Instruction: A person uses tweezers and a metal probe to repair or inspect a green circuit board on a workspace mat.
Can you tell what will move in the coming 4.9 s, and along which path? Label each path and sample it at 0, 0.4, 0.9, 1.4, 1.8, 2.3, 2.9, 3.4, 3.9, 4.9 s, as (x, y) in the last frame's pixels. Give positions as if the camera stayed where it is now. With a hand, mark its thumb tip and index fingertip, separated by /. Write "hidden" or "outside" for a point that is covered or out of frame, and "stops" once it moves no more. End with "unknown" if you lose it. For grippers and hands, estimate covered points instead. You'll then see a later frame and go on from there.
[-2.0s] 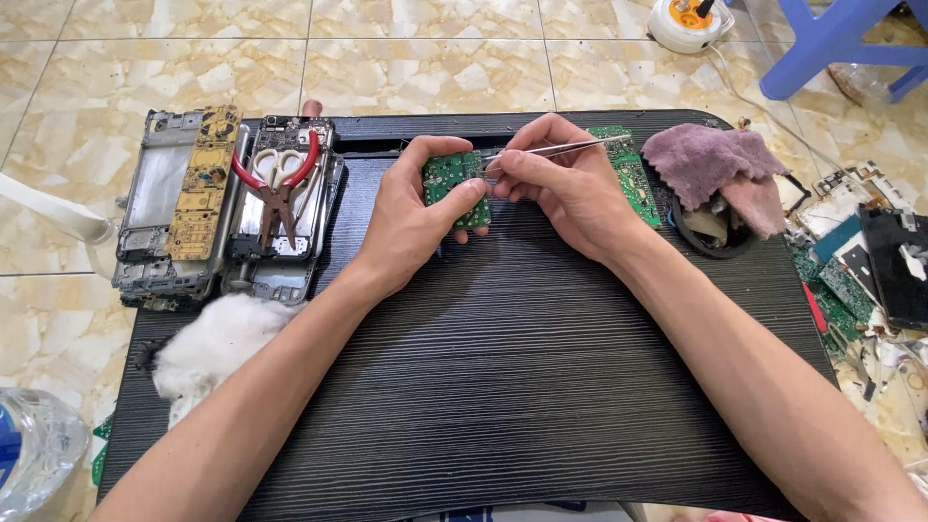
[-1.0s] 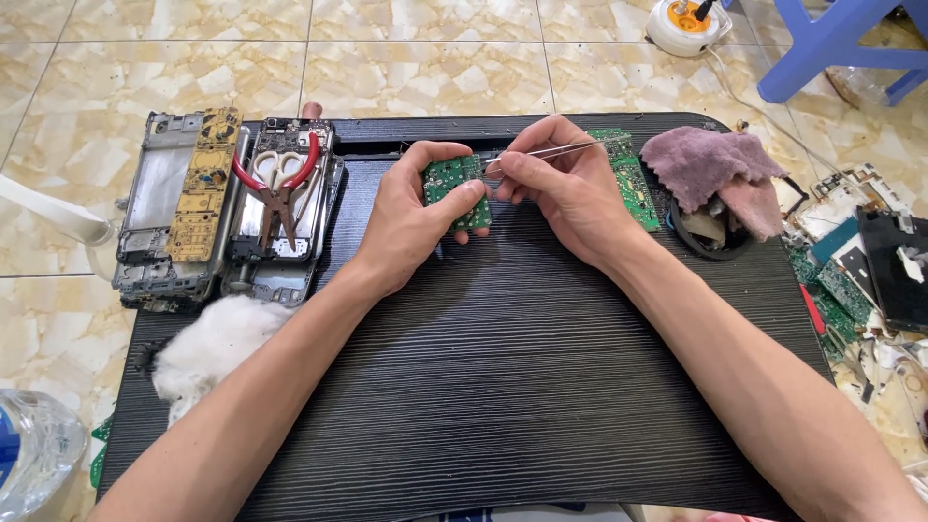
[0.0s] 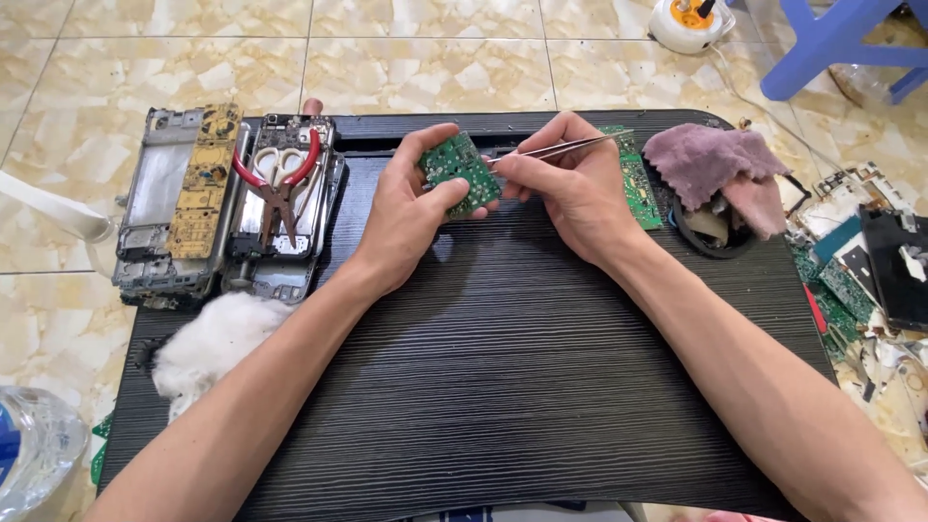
metal tweezers: (557, 148) (547, 158) (541, 164) (544, 160) (538, 166) (529, 172) (542, 160) (540, 160) (535, 165) (540, 158)
left hand: (462, 182)/(454, 127) (475, 194)/(462, 132) (479, 201)/(474, 143) (479, 204)/(465, 141) (471, 208)/(465, 125) stops
right hand: (497, 165)/(518, 152) (497, 169)/(510, 159) (487, 179)/(505, 175) (491, 170)/(506, 168) (474, 180)/(490, 170) (470, 186)/(484, 170) (487, 169)/(496, 161) (489, 171)/(498, 165) (480, 179)/(492, 169) (491, 165)/(497, 158)

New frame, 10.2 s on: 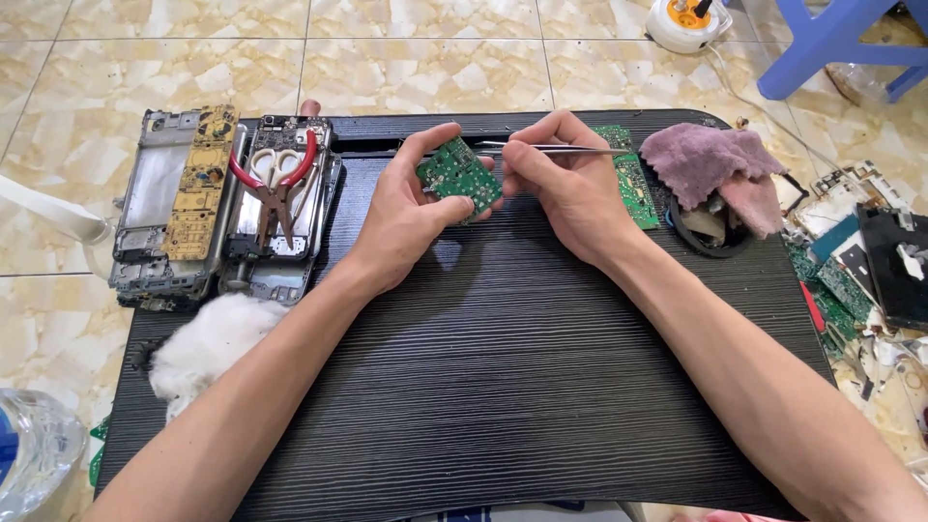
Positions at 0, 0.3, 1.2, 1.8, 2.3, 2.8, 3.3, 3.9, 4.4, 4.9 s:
metal tweezers: (555, 148) (550, 151) (532, 159) (527, 162) (527, 163) (528, 161) (522, 166) (526, 161) stops
left hand: (469, 206)/(458, 126) (471, 205)/(456, 127) (480, 206)/(472, 138) stops
right hand: (501, 149)/(510, 142) (495, 163)/(509, 148) (485, 170)/(493, 154) (478, 173)/(486, 157) (479, 173)/(487, 157) (483, 172)/(488, 155) (475, 179)/(481, 161) (482, 171)/(488, 154) stops

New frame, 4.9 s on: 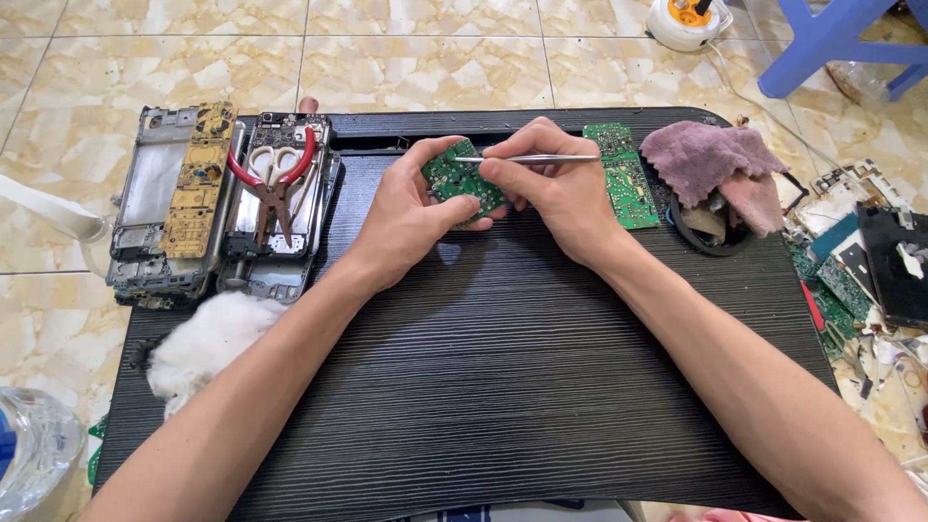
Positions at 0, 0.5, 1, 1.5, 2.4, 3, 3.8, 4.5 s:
right hand: (480, 168)/(485, 151) (487, 163)/(492, 150) (487, 161)/(494, 150) (490, 160)/(498, 152) (499, 157)/(502, 143) (492, 162)/(497, 148) stops

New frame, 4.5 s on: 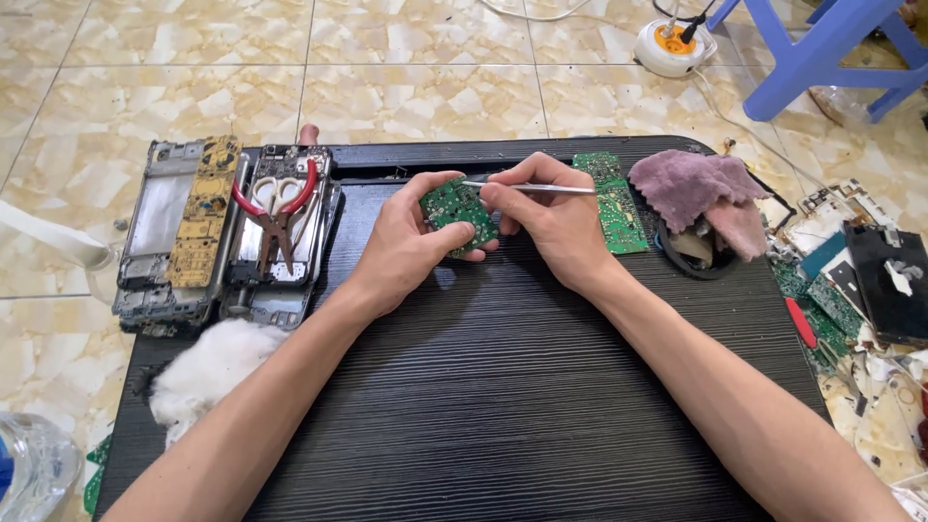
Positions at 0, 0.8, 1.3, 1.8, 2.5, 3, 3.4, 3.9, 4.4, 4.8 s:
right hand: (483, 190)/(489, 182) (486, 185)/(495, 177) (482, 185)/(491, 175) (492, 177)/(498, 173) (488, 185)/(495, 174) (489, 182)/(497, 178) (481, 189)/(492, 182) (491, 181)/(499, 178) (486, 184)/(496, 181) (498, 171)/(507, 172)

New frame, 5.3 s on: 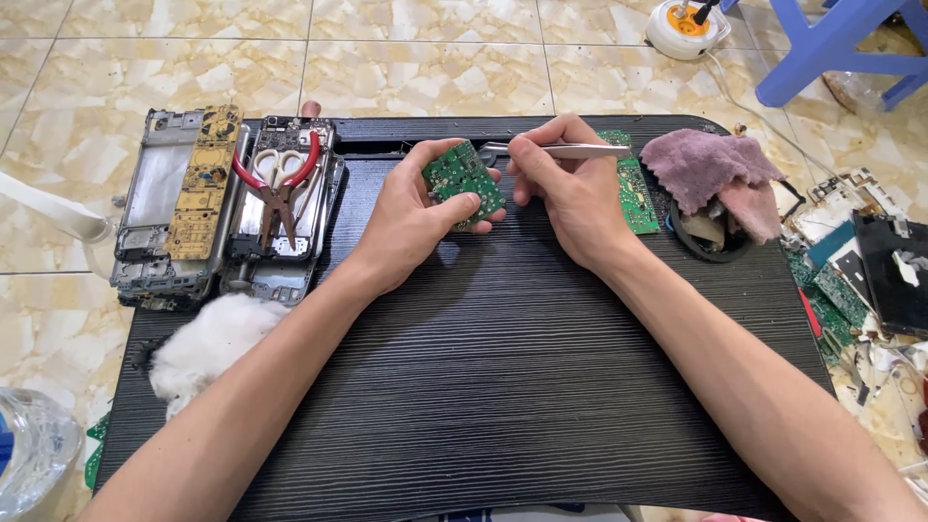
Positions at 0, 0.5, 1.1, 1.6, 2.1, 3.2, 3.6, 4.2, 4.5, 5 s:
left hand: (478, 201)/(470, 141) (477, 172)/(475, 158) (472, 164)/(478, 171) (482, 178)/(488, 172) (468, 166)/(478, 172) (476, 182)/(471, 159) (473, 184)/(471, 158) (475, 188)/(473, 158) (472, 185)/(465, 153) (479, 191)/(473, 157)
right hand: (514, 141)/(521, 141) (514, 159)/(517, 149) (530, 149)/(532, 146) (513, 173)/(518, 167) (529, 155)/(531, 153) (510, 165)/(510, 156) (515, 159)/(514, 151) stops

